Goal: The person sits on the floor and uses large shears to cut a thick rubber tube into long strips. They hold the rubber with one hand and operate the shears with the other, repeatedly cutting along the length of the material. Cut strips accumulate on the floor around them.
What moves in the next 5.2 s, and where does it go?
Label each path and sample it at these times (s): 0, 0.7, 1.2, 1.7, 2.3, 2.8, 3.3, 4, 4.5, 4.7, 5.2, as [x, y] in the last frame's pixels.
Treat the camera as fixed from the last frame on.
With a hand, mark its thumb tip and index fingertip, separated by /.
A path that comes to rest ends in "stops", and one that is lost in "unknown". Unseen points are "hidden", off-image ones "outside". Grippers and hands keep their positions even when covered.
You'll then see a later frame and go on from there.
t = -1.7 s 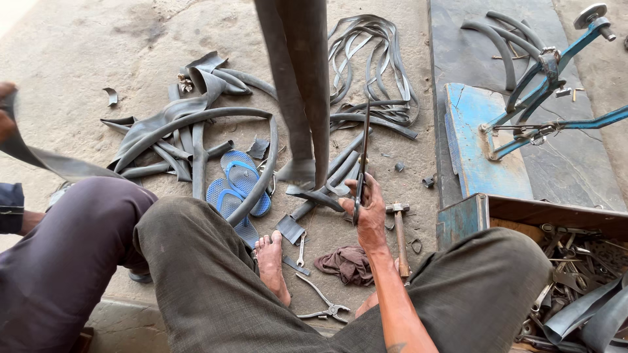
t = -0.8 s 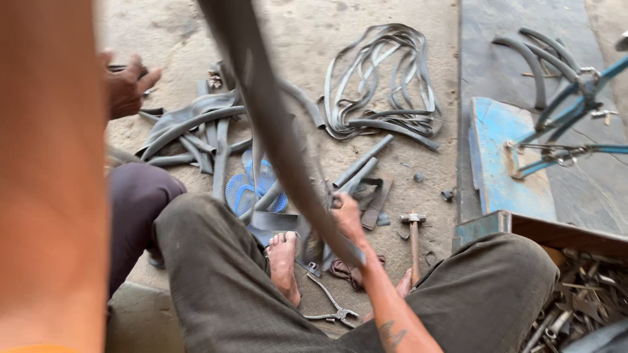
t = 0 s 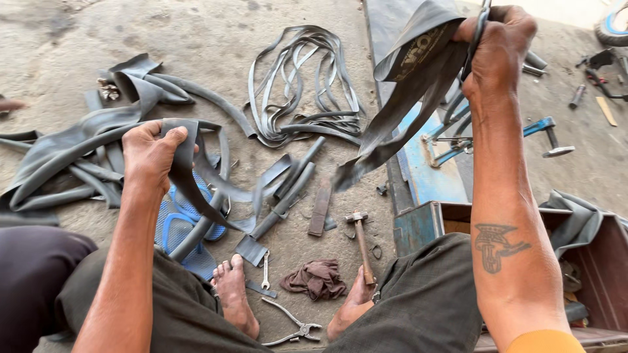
large metal shears: [480, 27] [396, 175] [330, 197] [354, 161] [376, 156] [353, 160] [364, 169] [338, 176] [356, 165] [357, 161] [340, 161]
wide grey rubber strip: [196, 186] [248, 178] [267, 182] [295, 164] [288, 211] [301, 211] [309, 192] [329, 183] [306, 198] [299, 204] [308, 215]
grey rubber strip with printed lettering: [412, 83] [391, 209] stops
left hand: [186, 129]/[188, 130] [249, 151]/[245, 131] [272, 167]/[276, 150] [290, 179]/[291, 162] [306, 197]/[312, 192] [319, 196]/[326, 196] [315, 185]/[317, 170] [324, 189]/[323, 176] [305, 188]/[303, 173] [303, 185]/[308, 170] [333, 171]/[327, 167]
right hand: [464, 32]/[473, 18] [397, 158]/[386, 156] [327, 216]/[329, 209] [336, 208]/[346, 180] [353, 215]/[364, 172] [339, 211]/[342, 177] [351, 199]/[352, 186] [349, 195]/[330, 195] [338, 206]/[345, 185] [334, 213]/[357, 172] [325, 208]/[349, 173]

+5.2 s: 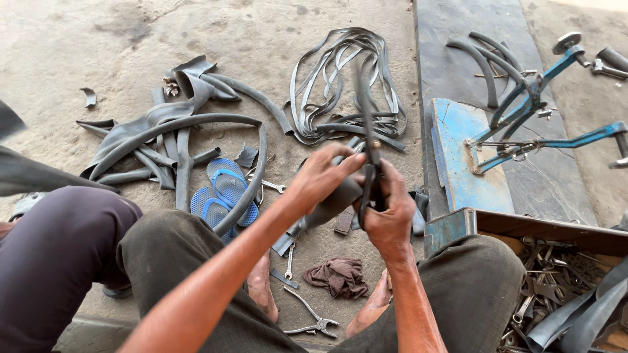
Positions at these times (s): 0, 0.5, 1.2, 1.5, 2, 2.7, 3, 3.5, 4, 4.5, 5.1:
large metal shears: [371, 147] [378, 148] [369, 188] [376, 213] [373, 214] [371, 196] [379, 183] [398, 176] [380, 222] [345, 215] [338, 212]
wide grey rubber strip: [336, 199] [346, 204] [331, 189] [354, 169] [348, 171] [313, 212] [327, 185] [322, 71] [324, 161] [327, 212] [322, 219]
left hand: [363, 157]/[359, 154] [336, 229]/[328, 197] [316, 136]/[304, 129] [350, 66]/[334, 78] [346, 192]/[351, 194] [313, 193]/[317, 186] [326, 166]/[327, 153] outside [324, 177]/[323, 178] [325, 209]/[325, 211] [319, 224]/[317, 228]
right hand: [353, 193]/[379, 159] [362, 192]/[384, 159] [369, 225]/[367, 189] [360, 217]/[357, 189] [356, 210]/[356, 188] [362, 206]/[366, 204] [371, 202]/[375, 196] [392, 202]/[393, 192] [372, 218]/[372, 219] [348, 216]/[339, 226] [330, 230]/[335, 220]

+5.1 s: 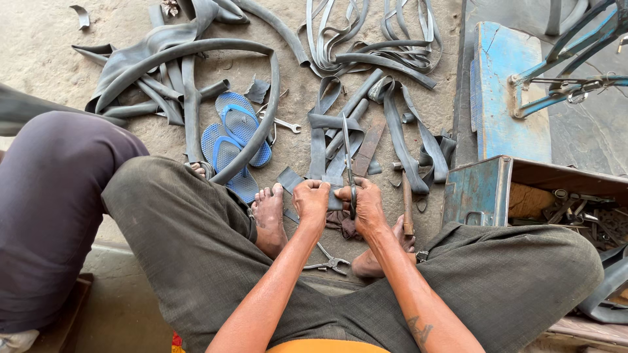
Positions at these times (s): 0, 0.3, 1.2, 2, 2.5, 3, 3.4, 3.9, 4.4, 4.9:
large metal shears: [349, 172] [354, 168] [364, 165] [354, 156] [418, 139] [386, 198] [376, 188] [372, 173] stops
wide grey rubber strip: [332, 178] [332, 185] [336, 187] [346, 193] [360, 161] [363, 75] [369, 103] [367, 108] stops
left hand: [328, 183]/[325, 187] [325, 185]/[323, 189] [335, 190]/[337, 197] [345, 205]/[344, 195] [356, 166]/[362, 149] [359, 94]/[355, 52] [364, 120]/[366, 88] [362, 125]/[358, 95] stops
right hand: [339, 192]/[345, 180] [342, 188]/[352, 174] [345, 186]/[361, 171] [349, 193]/[365, 168] [404, 169]/[406, 151] [376, 255]/[380, 213] [361, 248]/[375, 204] [355, 228]/[370, 197] stops

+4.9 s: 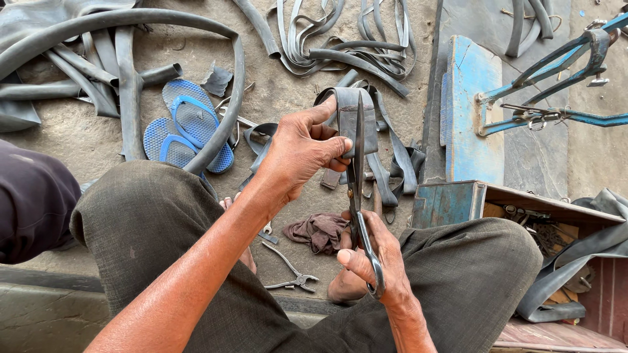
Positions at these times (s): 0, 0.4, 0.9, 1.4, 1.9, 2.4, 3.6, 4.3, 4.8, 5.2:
large metal shears: [355, 193] [356, 191] [356, 193] [355, 198] [358, 192] [349, 194] [341, 195] [337, 194] [338, 188] [337, 187]
wide grey rubber strip: [354, 121] [355, 120] [354, 117] [351, 117] [358, 123] [346, 131] [347, 132] stops
left hand: [350, 142]/[347, 102] [350, 142]/[346, 102] [349, 143]/[343, 100] [346, 145]/[340, 94] [353, 156]/[339, 105] [332, 131]/[326, 108] [338, 135]/[332, 124] [339, 139]/[331, 130] [340, 139]/[336, 129] [341, 143]/[332, 116]
right hand: [344, 254]/[348, 214] [345, 254]/[349, 215] [346, 254]/[350, 217] [345, 257]/[352, 222] [346, 251]/[352, 217] [337, 251]/[345, 219] [322, 242]/[340, 210] [321, 237]/[337, 210] [318, 235]/[334, 208] [317, 232]/[333, 207]

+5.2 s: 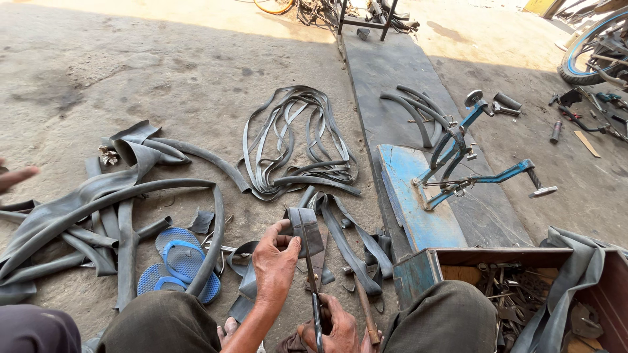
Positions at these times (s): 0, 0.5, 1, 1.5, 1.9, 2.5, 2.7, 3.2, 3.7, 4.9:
large metal shears: [312, 279] [314, 280] [310, 276] [303, 279] [299, 285] [313, 279] [310, 280] [312, 275] [320, 262] [317, 267]
wide grey rubber strip: [305, 230] [307, 233] [305, 230] [297, 226] [281, 219] [286, 215] [285, 205] [297, 200] [307, 222] [302, 218]
left hand: [299, 241]/[287, 222] [303, 243]/[292, 227] [302, 242]/[298, 233] [287, 225]/[284, 221] [275, 199]/[274, 190] [280, 203]/[281, 186] [281, 197]/[273, 176] [291, 207]/[284, 180] [307, 236]/[308, 210] [300, 229]/[293, 194]
right hand: [305, 329]/[315, 300] [313, 319]/[318, 295] [307, 319]/[315, 292] [297, 325]/[309, 293] [317, 312]/[306, 307] [311, 328]/[314, 297] [310, 330]/[309, 297] [312, 321]/[311, 293] [314, 313]/[321, 284] [314, 316]/[319, 287]

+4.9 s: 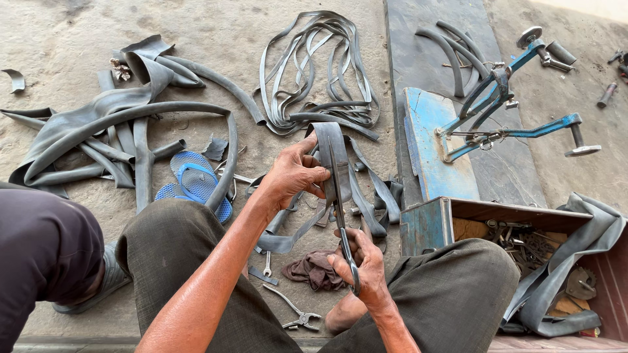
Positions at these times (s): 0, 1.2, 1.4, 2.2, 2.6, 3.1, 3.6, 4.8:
large metal shears: [339, 214] [341, 215] [340, 216] [352, 159] [352, 156] [347, 169] [350, 155] [348, 157]
wide grey rubber strip: [333, 162] [336, 163] [335, 163] [349, 105] [353, 102] [347, 112] [350, 105] [346, 95]
left hand: [329, 173]/[325, 135] [333, 177]/[326, 137] [333, 176]/[330, 137] [345, 109]/[340, 75] [348, 109]/[349, 78] [341, 107]/[349, 90] [344, 112]/[338, 79] [341, 104]/[337, 68]
right hand: [331, 259]/[339, 233] [330, 258]/[338, 232] [330, 257]/[338, 233] [338, 199]/[344, 176] [337, 196]/[347, 176] [331, 206]/[340, 186] [330, 194]/[342, 173] [332, 201]/[343, 178]

